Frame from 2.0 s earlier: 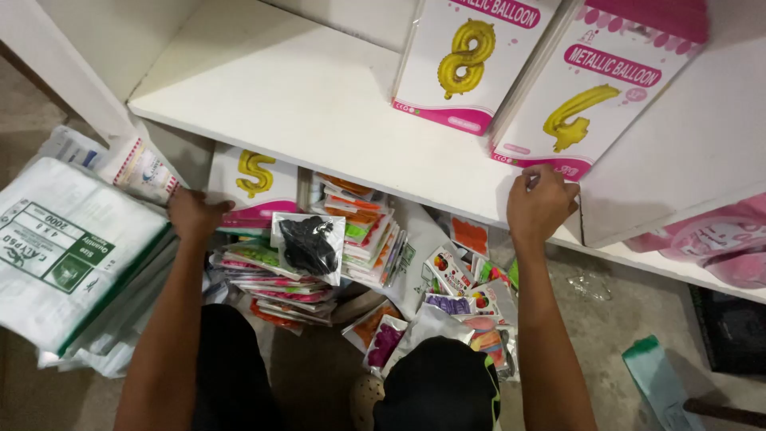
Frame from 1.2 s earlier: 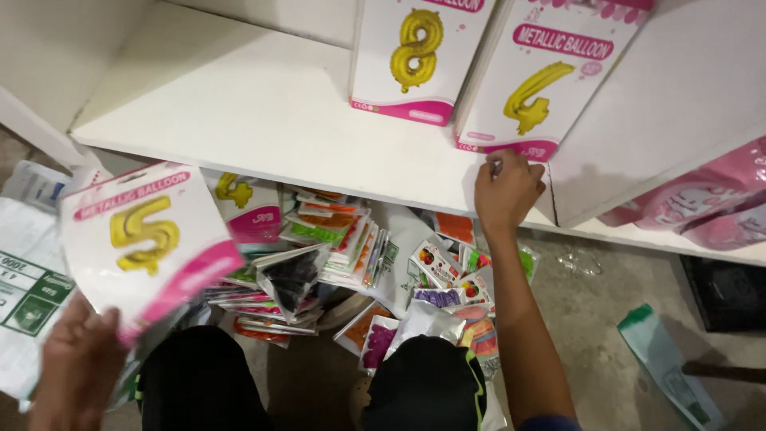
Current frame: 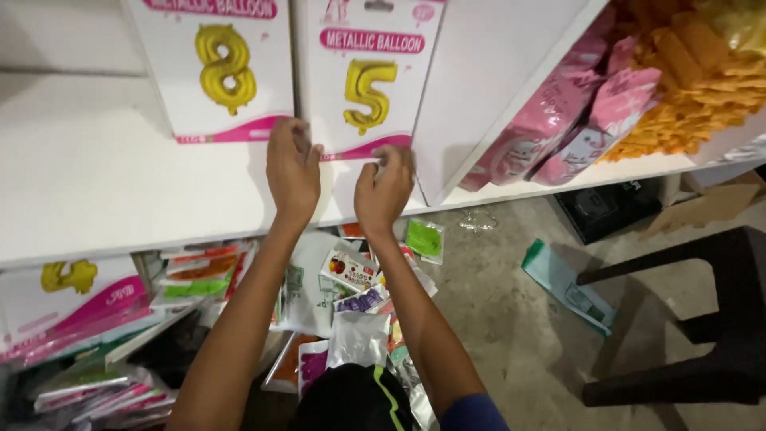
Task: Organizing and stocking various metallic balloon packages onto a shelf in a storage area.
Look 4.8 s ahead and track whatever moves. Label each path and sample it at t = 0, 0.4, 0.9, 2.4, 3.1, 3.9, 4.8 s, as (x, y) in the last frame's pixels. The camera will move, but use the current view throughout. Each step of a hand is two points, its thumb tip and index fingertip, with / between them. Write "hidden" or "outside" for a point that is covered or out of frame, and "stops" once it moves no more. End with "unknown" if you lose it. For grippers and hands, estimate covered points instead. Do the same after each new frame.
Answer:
gold number 5 balloon package: (369, 86) (358, 79) (342, 85) (359, 88) (359, 88) hidden hidden
gold number 4 balloon package: (69, 278) (69, 278) (69, 278) (61, 284) outside (347, 107) (344, 91)
left hand: (319, 146)/(306, 130) (316, 153)/(312, 145) (316, 167)/(294, 150) (0, 341)/(13, 356) outside (258, 143)/(261, 146) (291, 161)/(286, 146)
right hand: (373, 167)/(381, 153) (355, 166)/(355, 151) (347, 170)/(354, 153) (366, 162)/(366, 147) (359, 171)/(361, 152) (394, 177)/(406, 167) (337, 176)/(356, 140)

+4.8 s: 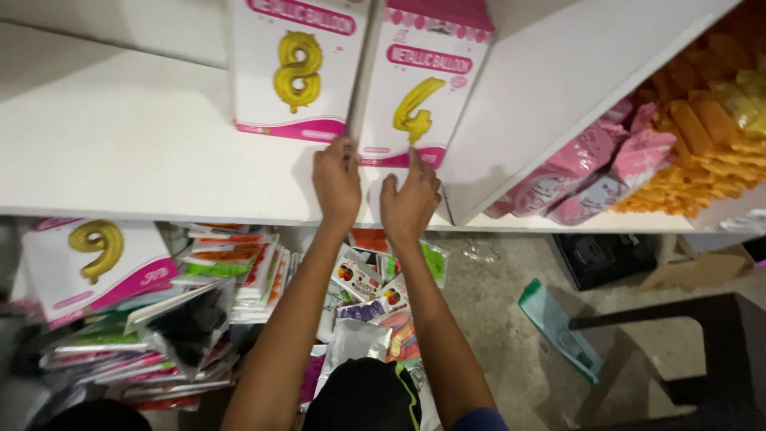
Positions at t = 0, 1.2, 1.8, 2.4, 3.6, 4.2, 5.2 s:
gold number 9 balloon package: (97, 251) (94, 246) outside (138, 64) (306, 67) stops
left hand: (354, 156)/(353, 142) (52, 304)/(57, 314) outside (121, 167)/(123, 166) (231, 196)/(223, 184) (81, 277)/(28, 281) unknown
right hand: (391, 177)/(415, 148) (400, 176)/(403, 168) (398, 176)/(401, 167) stops

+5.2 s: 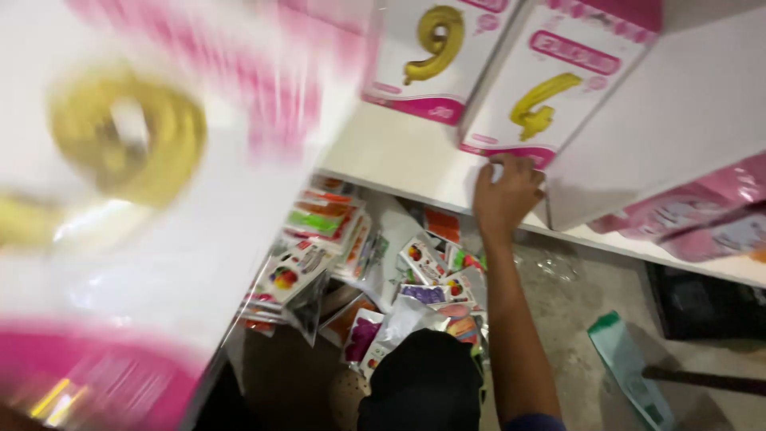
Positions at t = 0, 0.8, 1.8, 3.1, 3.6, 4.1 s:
gold number 1 balloon package: hidden (227, 167) (221, 167) (285, 289) (549, 99) (552, 96)

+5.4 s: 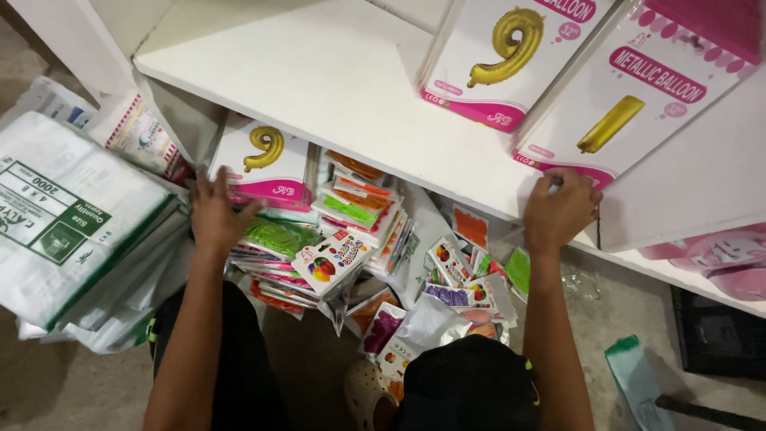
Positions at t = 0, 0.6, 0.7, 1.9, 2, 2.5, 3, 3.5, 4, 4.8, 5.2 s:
gold number 9 balloon package: (263, 151) (268, 153) (264, 156) (250, 230) (223, 254) (342, 98) (499, 51) stops
gold number 8 balloon package: hidden hidden hidden (272, 154) (272, 154) (272, 154) (272, 154) (272, 154) (262, 152) (251, 165) (306, 132)
left hand: (261, 204)/(221, 168) (238, 186)/(218, 182) (232, 186)/(216, 185) (204, 272)/(220, 260) (207, 294)/(223, 277) (390, 102)/(389, 74) (451, 97)/(432, 86) (377, 171)/(372, 157) (242, 186)/(199, 171) (214, 207)/(202, 197) unknown

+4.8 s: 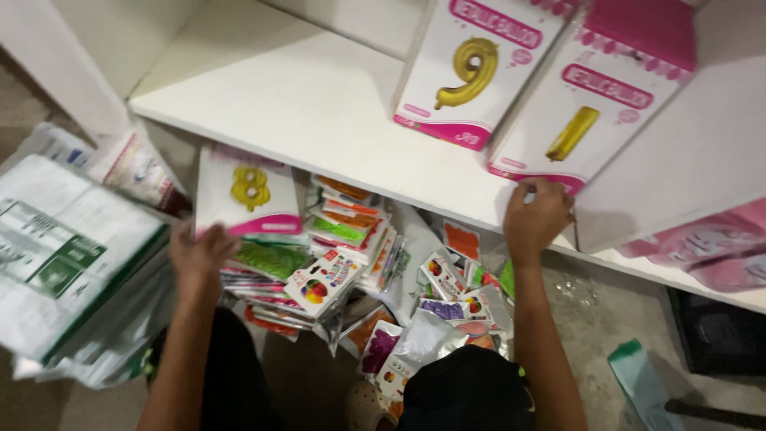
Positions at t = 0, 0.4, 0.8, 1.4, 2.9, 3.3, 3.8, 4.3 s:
gold number 8 balloon package: (249, 188) (302, 154) (381, 102) (457, 76) (472, 79) stops
gold number 8 balloon package: hidden (251, 180) (251, 180) (251, 180) (251, 180) (244, 181) (251, 184) (251, 248)

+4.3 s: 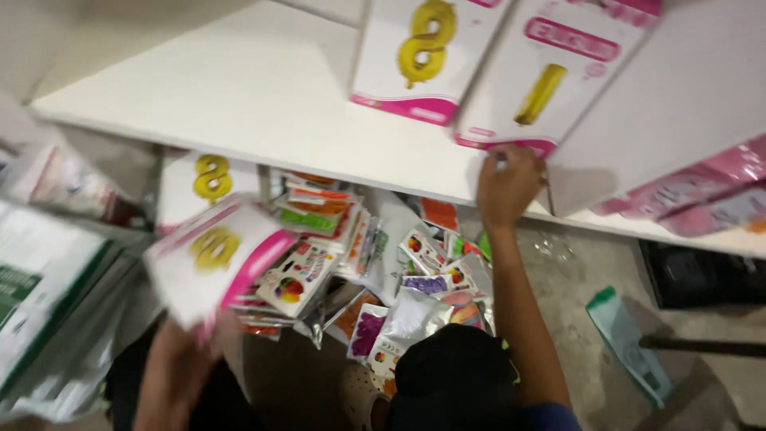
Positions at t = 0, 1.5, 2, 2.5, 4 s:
gold number 8 balloon package: (215, 250) (415, 52) (420, 43) stops
gold number 8 balloon package: (212, 177) (212, 177) (212, 177) (203, 177) (240, 215)
left hand: (192, 319)/(205, 298) (348, 112)/(342, 88) (321, 113)/(319, 87) (184, 215)/(145, 206) (194, 265)/(167, 233)

